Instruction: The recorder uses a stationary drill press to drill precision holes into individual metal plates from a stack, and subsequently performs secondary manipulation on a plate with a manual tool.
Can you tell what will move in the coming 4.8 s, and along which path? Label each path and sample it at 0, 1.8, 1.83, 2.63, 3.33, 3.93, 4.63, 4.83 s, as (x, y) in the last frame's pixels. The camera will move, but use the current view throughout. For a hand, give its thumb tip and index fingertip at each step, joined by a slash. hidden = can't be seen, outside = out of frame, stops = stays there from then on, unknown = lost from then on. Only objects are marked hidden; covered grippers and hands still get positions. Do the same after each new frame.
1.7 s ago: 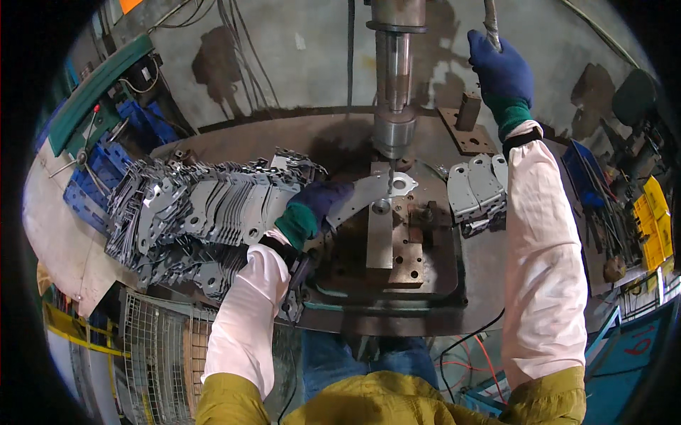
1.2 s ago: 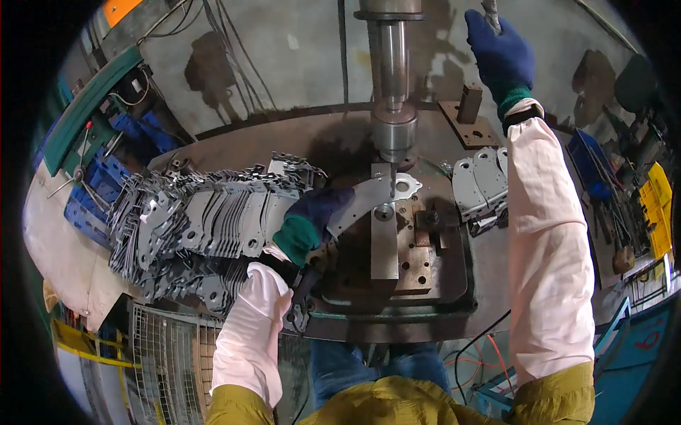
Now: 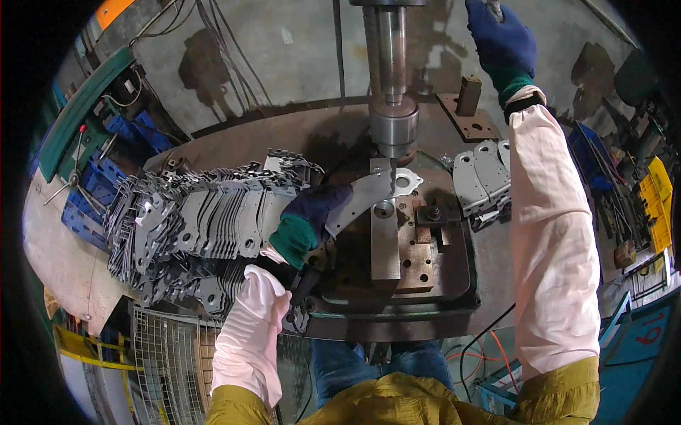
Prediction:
drill press feed lever: (495, 10) (504, 19) (504, 23) (508, 25) (508, 25) (508, 25) (496, 11) (494, 8)
curved gray metal plate: (367, 191) (366, 190) (364, 190) (380, 259) (370, 248) (373, 207) stops
left hand: (338, 215)/(348, 187) (347, 211)/(346, 192) (348, 202)/(347, 191) (349, 244)/(369, 238) (360, 264)/(375, 203) (350, 223)/(358, 197) (352, 224)/(362, 195) (350, 225)/(360, 202)
right hand: outside/(482, 15) (471, 11)/(486, 33) (475, 17)/(487, 39) (418, 278)/(423, 216) (419, 267)/(415, 217) (537, 103)/(554, 67) (470, 10)/(474, 27) (472, 5)/(478, 24)

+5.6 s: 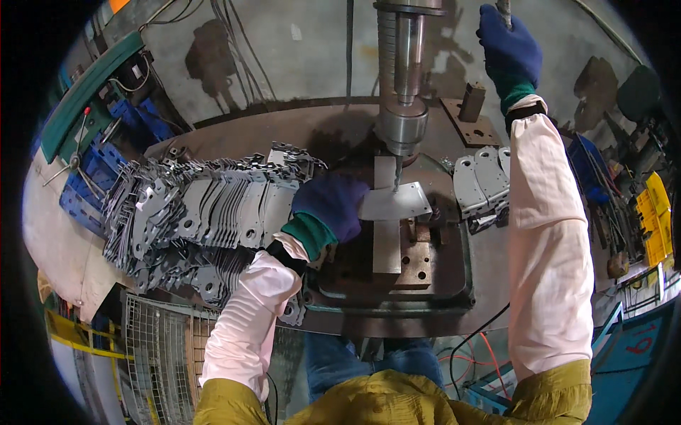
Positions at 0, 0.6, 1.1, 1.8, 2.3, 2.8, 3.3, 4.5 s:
curved gray metal plate: (378, 204) (378, 205) (377, 204) (375, 199) (356, 203) stops
left hand: (350, 213)/(356, 199) (347, 219)/(354, 201) (349, 221)/(355, 200) (350, 207)/(356, 195) (334, 206)/(340, 197) (337, 208)/(339, 198) (332, 213)/(338, 200) (331, 215)/(339, 197)
right hand: (487, 7)/(490, 24) (487, 6)/(491, 22) (485, 5)/(491, 22) (483, 27)/(491, 49) (484, 30)/(491, 54) (475, 16)/(489, 29) (485, 7)/(488, 24) (487, 5)/(491, 20)

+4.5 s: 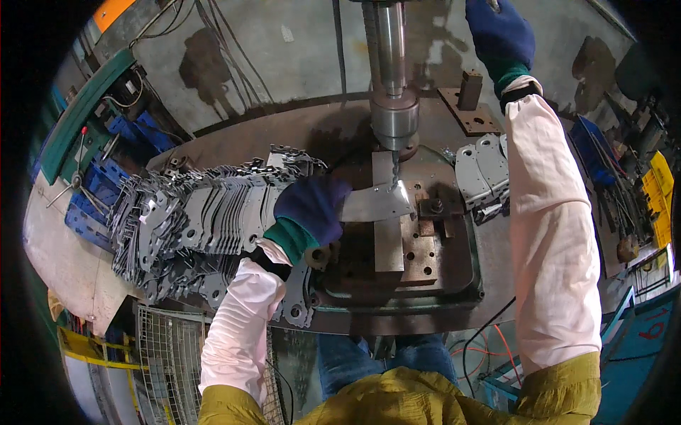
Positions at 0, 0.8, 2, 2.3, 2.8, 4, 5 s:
curved gray metal plate: (359, 205) (358, 207) (360, 181) stops
left hand: (333, 214)/(340, 196) (337, 204)/(340, 198) (339, 195)/(345, 181) (340, 191)/(345, 176) stops
right hand: outside/(480, 5) outside/(481, 7) (473, 14)/(484, 39) (472, 7)/(484, 31) outside/(481, 14) outside/(481, 11) outside/(479, 5)

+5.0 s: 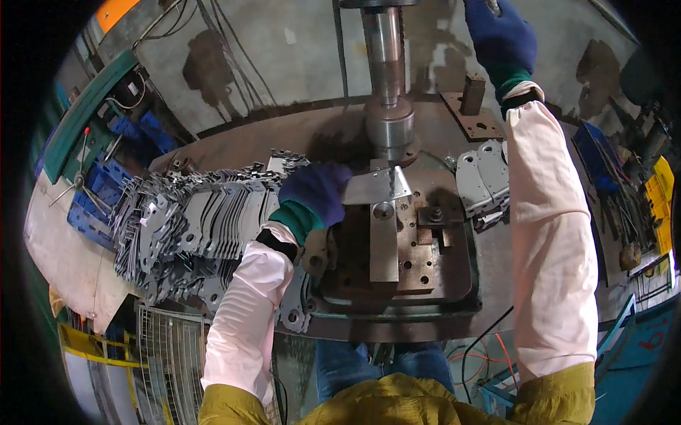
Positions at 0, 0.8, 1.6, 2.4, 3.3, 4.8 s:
drill press feed lever: (494, 6) (491, 5) (504, 20) (491, 8) stops
right hand: outside/(481, 8) outside/(483, 10) (476, 18)/(487, 45) outside/(479, 20) outside/(482, 14) outside/(483, 12)

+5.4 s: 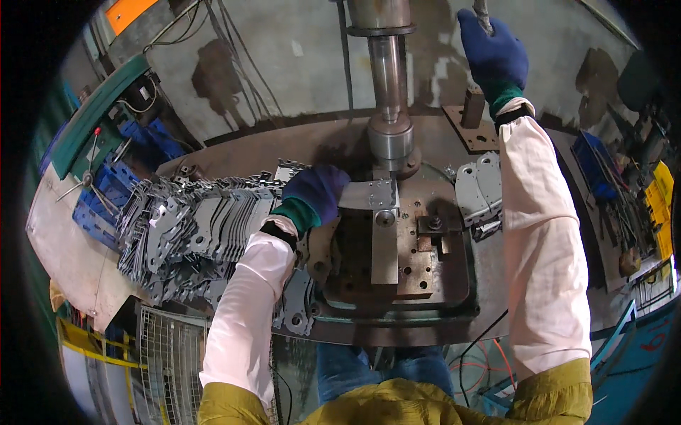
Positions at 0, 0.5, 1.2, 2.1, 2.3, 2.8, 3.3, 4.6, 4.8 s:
drill press feed lever: (484, 21) (491, 33) (496, 32) (497, 41) (488, 41) stops
curved gray metal plate: (351, 195) (349, 195) (287, 211) (316, 235) stops
curved gray metal plate: (469, 190) (469, 190) (469, 190) (469, 190) (469, 190) (469, 190) (472, 194) (478, 237) (407, 277)
left hand: (333, 196)/(341, 185) (334, 197)/(340, 186) (293, 211)/(318, 225) (316, 289)/(316, 286) (315, 286)/(314, 277) (318, 288)/(316, 275) (349, 320)/(353, 302) (416, 359)/(430, 330) (423, 340)/(423, 306)
right hand: (459, 14)/(477, 29) (467, 33)/(476, 56) (475, 47)/(476, 43) (477, 45)/(480, 61) (492, 138)/(506, 111) (482, 210)/(484, 178) (474, 201)/(464, 185) (489, 285)/(498, 234) (436, 340)/(434, 301)

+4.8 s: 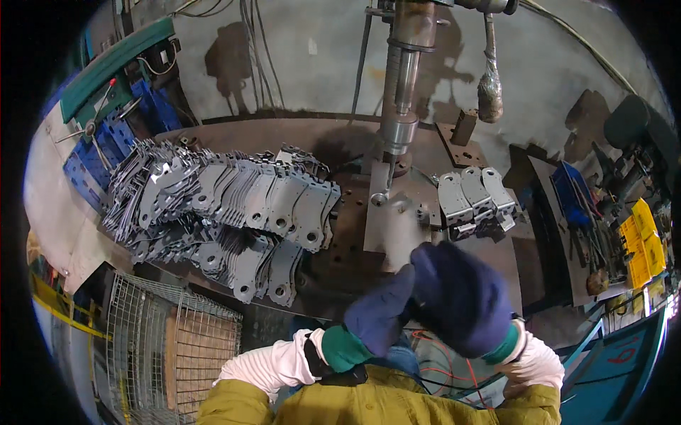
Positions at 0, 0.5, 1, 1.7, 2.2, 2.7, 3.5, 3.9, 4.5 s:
drill press feed lever: (491, 68) (491, 68) (494, 64) (495, 55) (492, 54) stops
curved gray metal plate: (404, 239) (354, 247) (366, 225) (371, 224) stops
left hand: (405, 314)/(408, 280) (351, 276)/(353, 253) (357, 241)/(362, 237) (369, 260)/(374, 244) (371, 257)/(374, 245) (360, 266)/(370, 240) (365, 264)/(363, 250) (361, 264)/(362, 247) (357, 265)/(357, 244)
right hand: (422, 305)/(425, 261) (439, 214)/(456, 155) (482, 66)/(484, 60) (477, 54)/(472, 64) (475, 48)/(475, 63) (478, 47)/(478, 60) (476, 45)/(478, 58) (481, 42)/(484, 58) (475, 44)/(478, 58)

